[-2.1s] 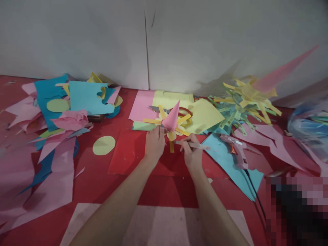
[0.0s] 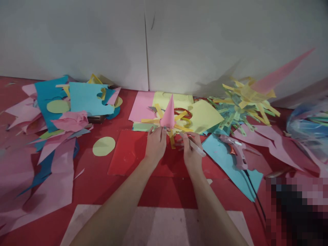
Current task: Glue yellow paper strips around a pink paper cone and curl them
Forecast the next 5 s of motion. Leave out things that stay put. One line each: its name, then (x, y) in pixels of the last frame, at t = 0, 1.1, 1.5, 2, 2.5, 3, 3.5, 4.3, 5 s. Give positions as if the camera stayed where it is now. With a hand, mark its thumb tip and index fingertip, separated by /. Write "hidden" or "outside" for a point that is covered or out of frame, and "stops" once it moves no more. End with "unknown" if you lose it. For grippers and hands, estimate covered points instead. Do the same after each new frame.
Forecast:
right hand: (185, 135)/(186, 135) (180, 137)/(184, 143) (181, 138)/(185, 144) (180, 137)/(183, 143) (182, 138)/(185, 144) (182, 139)/(186, 146) stops

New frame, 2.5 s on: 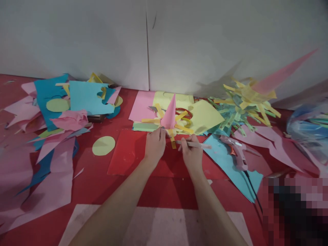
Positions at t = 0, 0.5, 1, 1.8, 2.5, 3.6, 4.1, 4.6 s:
left hand: (163, 130)/(170, 137) (163, 130)/(170, 137) (163, 129)/(170, 137) (163, 130)/(169, 137) (163, 130)/(170, 138) (163, 130)/(170, 137) (163, 130)/(170, 138) (142, 124)/(147, 121)
right hand: (182, 138)/(186, 144) (182, 139)/(186, 146) (185, 136)/(189, 145) (183, 137)/(187, 145) (184, 138)/(188, 147) (188, 135)/(191, 145) (190, 135)/(190, 145) (193, 133)/(191, 143)

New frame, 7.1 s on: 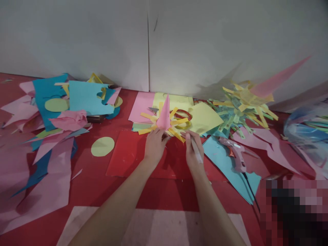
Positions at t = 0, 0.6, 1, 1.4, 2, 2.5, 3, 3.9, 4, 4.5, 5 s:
pink paper cone with yellow strips: (164, 120) (164, 120) (164, 120) (164, 120) (166, 121) (166, 121) (166, 122) (166, 120) (165, 120) (167, 121) (175, 122)
slim white pen: (196, 148) (198, 149) (201, 149) (209, 154) (192, 148) (189, 150) (185, 151) (190, 153) (190, 153) (192, 152) (200, 152)
left hand: (168, 138)/(168, 138) (168, 138)/(168, 139) (168, 137)/(167, 138) (168, 137)/(167, 138) (165, 132)/(166, 134) (163, 130)/(165, 132) (162, 130)/(166, 131) (160, 128)/(166, 129) (159, 128)/(165, 128) (156, 126)/(161, 125) (150, 126)/(154, 122)
right hand: (189, 136)/(186, 133) (192, 137)/(188, 134) (196, 137)/(192, 135) (209, 139)/(203, 137) (184, 140)/(185, 135) (181, 139)/(184, 136) (179, 144)/(179, 139) (180, 140)/(179, 139) (180, 140)/(179, 139) (182, 139)/(179, 139) (195, 136)/(192, 135)

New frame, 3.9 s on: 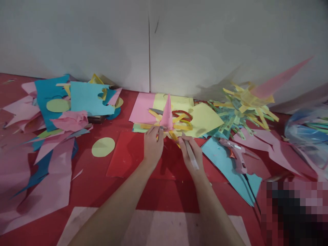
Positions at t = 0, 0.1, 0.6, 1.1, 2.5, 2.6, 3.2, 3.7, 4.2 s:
pink paper cone with yellow strips: (167, 121) (166, 121) (168, 122) (175, 123) (177, 125) (177, 124) (176, 124) (179, 127) (177, 124)
slim white pen: (191, 154) (190, 154) (193, 153) (201, 153) (200, 152) (201, 152) (200, 153) (200, 152) (195, 153)
left hand: (161, 129)/(167, 130) (160, 128)/(165, 129) (157, 127)/(161, 125) (151, 127)/(154, 123) (163, 132)/(163, 122) (165, 132)/(165, 122) (168, 134)/(170, 127) (168, 133)/(173, 129) (162, 135)/(169, 123)
right hand: (181, 140)/(179, 140) (181, 141)/(179, 140) (183, 140)/(180, 140) (196, 138)/(192, 136) (196, 137)/(194, 136) (196, 137)/(194, 136) (195, 138)/(193, 137) (195, 138)/(194, 137) (185, 139)/(180, 139)

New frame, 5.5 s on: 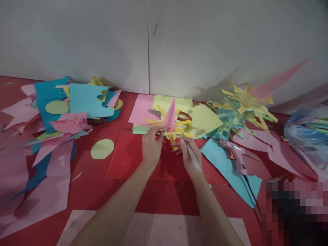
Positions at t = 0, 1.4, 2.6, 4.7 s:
left hand: (162, 132)/(164, 129) (172, 137)/(172, 148) (186, 162)/(190, 153) (164, 132)/(170, 132)
right hand: (182, 141)/(179, 140) (187, 139)/(183, 137) (188, 140)/(185, 138) unknown

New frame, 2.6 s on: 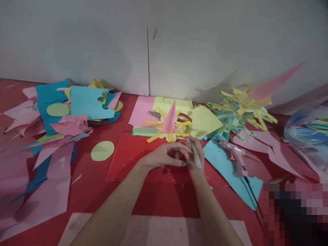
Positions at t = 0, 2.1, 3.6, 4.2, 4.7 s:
slim white pen: (195, 154) hidden (201, 150) (191, 147) (189, 147)
left hand: (186, 164)/(190, 155) (165, 134)/(170, 133) (170, 141)/(167, 143) (169, 144)/(168, 144) (172, 143)/(167, 146)

